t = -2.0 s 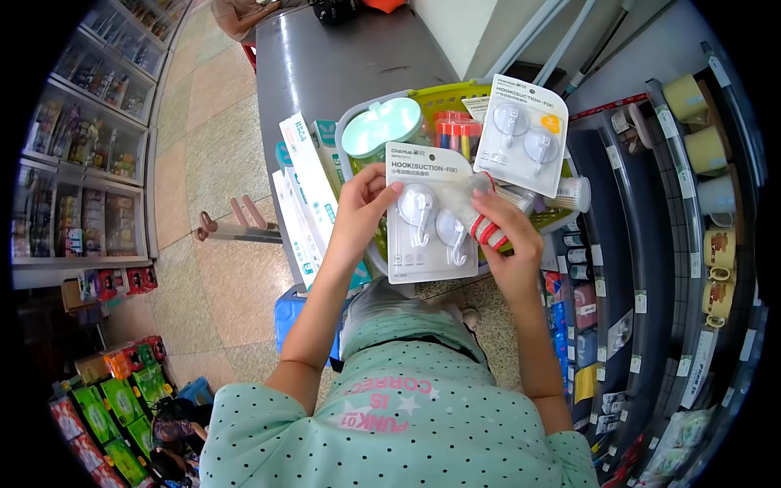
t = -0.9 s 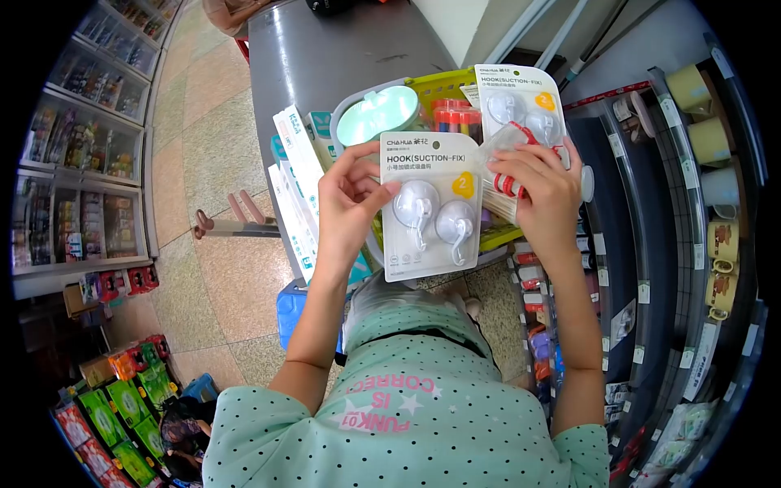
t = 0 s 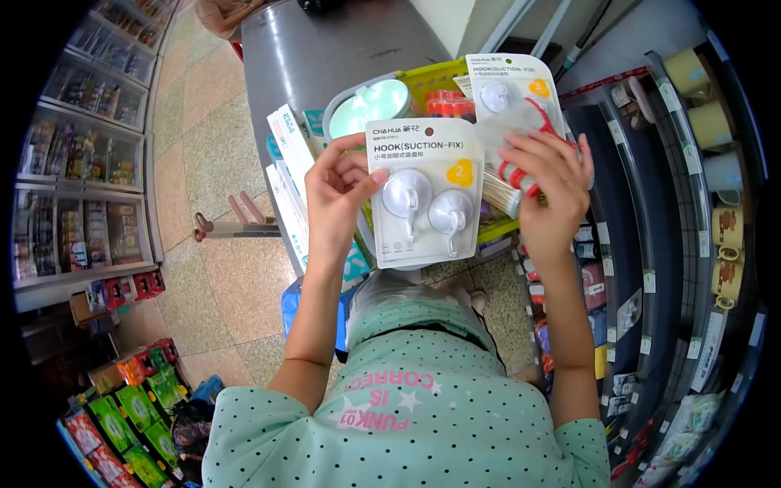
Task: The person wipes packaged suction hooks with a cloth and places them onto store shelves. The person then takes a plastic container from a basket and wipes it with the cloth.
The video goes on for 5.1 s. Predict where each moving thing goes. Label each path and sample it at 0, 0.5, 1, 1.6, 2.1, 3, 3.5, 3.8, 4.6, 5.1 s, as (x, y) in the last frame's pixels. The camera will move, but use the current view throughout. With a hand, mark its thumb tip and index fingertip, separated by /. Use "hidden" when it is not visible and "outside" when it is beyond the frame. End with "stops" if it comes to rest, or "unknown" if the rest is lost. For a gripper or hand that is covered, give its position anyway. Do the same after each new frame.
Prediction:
white suction hook pack: (425, 193) (429, 196) (433, 196) (439, 200) (437, 190) (435, 197) (437, 196) (437, 197) (440, 199) (435, 205)
grey cloth with red trim: (517, 146) (497, 154) (491, 179) (498, 186) (432, 228) (463, 270) (461, 268) (481, 280) (515, 273) (541, 272)
left hand: (385, 175)/(372, 140) (394, 174)/(382, 138) (399, 174)/(388, 139) (407, 179)/(398, 145) (406, 176)/(394, 145) (400, 175)/(387, 148) (429, 230)/(446, 191) (430, 243)/(449, 201) (436, 241)/(454, 207) (467, 259)/(492, 229)
right hand: (528, 177)/(505, 156) (508, 182)/(484, 164) (493, 203)/(476, 202) (509, 212)/(489, 199) (410, 266)/(404, 247) (463, 300)/(451, 277) (455, 290)/(444, 268) (475, 307)/(466, 284) (513, 296)/(506, 273) (541, 293)/(540, 264)

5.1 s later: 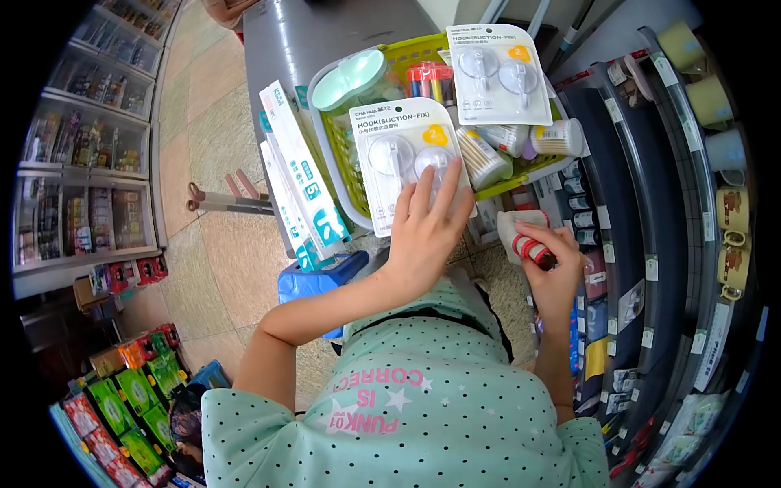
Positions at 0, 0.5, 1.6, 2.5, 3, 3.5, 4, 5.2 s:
white suction hook pack: (409, 163) (410, 158) (404, 175) (402, 185) (409, 183) (419, 185) (422, 181) (403, 172)
grey cloth with red trim: (525, 237) (536, 243) (511, 194) (401, 192) (411, 236) (424, 242) (460, 227) (526, 112)
left hand: (444, 221)/(468, 188) (434, 196)/(440, 172) (356, 218)/(345, 212) (353, 216)/(348, 212) (350, 211)/(346, 202) (351, 204)/(350, 194) (354, 200)/(352, 192) (309, 205)/(305, 191)
right hand: (526, 261)/(522, 226) (540, 267)/(534, 236) (511, 226)/(509, 188) (411, 218)/(375, 195) (421, 256)/(390, 254) (420, 267)/(401, 268) (476, 251)/(447, 232) (526, 135)/(523, 101)

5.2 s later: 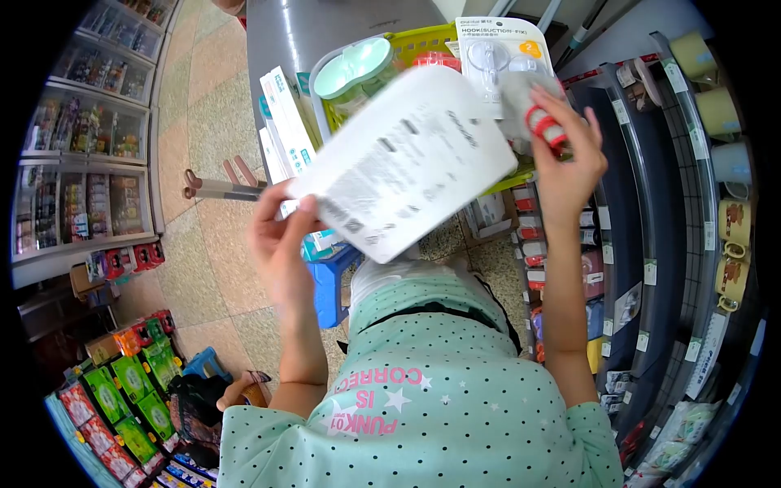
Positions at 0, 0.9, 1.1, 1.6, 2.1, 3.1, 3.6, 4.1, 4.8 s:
white suction hook pack: (406, 165) (457, 144) (489, 142) (567, 159) (568, 182) (583, 137) (572, 162) (575, 166) (580, 167)
grey cloth with red trim: (536, 110) (388, 112) stops
left hand: (307, 196)/(303, 182) (370, 203)/(366, 188) (410, 224)/(427, 202) (504, 274)/(527, 271) (490, 204)/(499, 177) (577, 173)/(567, 155) (517, 122)/(513, 129) (526, 110)/(525, 104) (508, 117)/(517, 88)
right hand: (535, 133)/(534, 98) (464, 213)/(469, 148) (513, 216)/(514, 159) (591, 236)/(595, 226) (590, 243)/(596, 228) (559, 233)/(563, 224) (612, 250)/(629, 235) (602, 272)/(611, 253) (603, 282)/(615, 261)

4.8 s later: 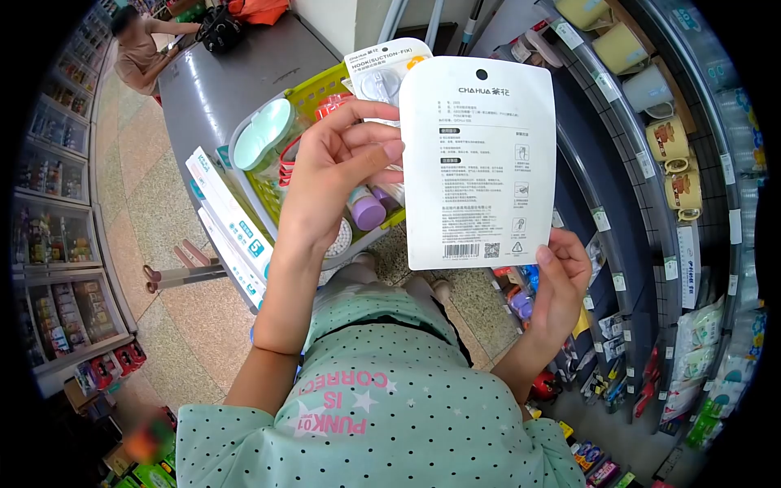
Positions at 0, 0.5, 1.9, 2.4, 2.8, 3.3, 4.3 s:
white suction hook pack: (477, 163) (477, 162) (490, 170) (555, 205) (615, 224) (633, 263) (590, 294)
left hand: (396, 146)/(398, 117) (398, 145)/(393, 112) (427, 152)/(425, 121) (515, 174)/(513, 156) (585, 216)/(581, 202) (612, 252)/(613, 245) (554, 301)/(561, 281)
right hand: (538, 252)/(544, 229) (537, 251)/(545, 230) (540, 259)/(549, 237) (570, 283)/(579, 267) (575, 287)/(600, 269) (589, 293)/(603, 287) (575, 314)/(574, 313)

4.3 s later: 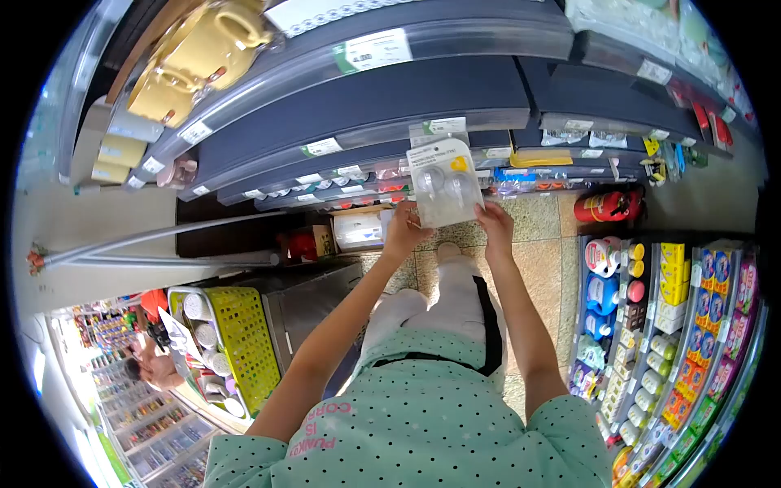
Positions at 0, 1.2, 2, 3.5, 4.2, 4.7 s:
white suction hook pack: (444, 183) (445, 137) (444, 132) (438, 131) stops
left hand: (431, 233)/(416, 206) (418, 163)/(411, 145) (413, 151)/(406, 132) (436, 214)/(446, 217) (357, 268)/(364, 248) (277, 317)/(277, 300)
right hand: (474, 207)/(476, 204) (466, 139)/(468, 137) (460, 136)/(466, 131) (446, 199)/(441, 181) (324, 275)/(313, 253) (232, 338)/(230, 319)

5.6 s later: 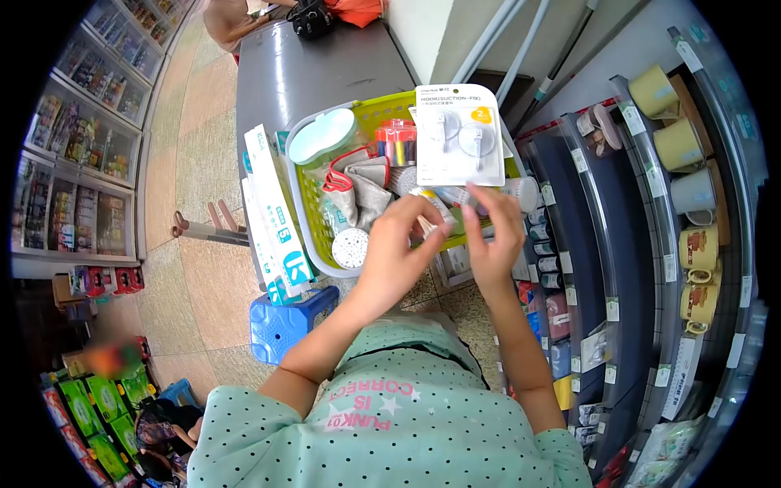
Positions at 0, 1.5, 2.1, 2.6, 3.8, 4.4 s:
white suction hook pack: (459, 135) (445, 155) (366, 180) (255, 169) (261, 171) (261, 173)
left hand: (444, 229)/(438, 224) (393, 211)/(388, 195) (317, 213)/(313, 197) (227, 207)/(220, 196) (234, 206)/(227, 195) (236, 208)/(227, 196)
right hand: (469, 209)/(471, 189) (477, 220)/(487, 204) (416, 233)/(422, 218) (347, 213)/(369, 170) (351, 205)/(353, 194) (357, 225)/(353, 210)

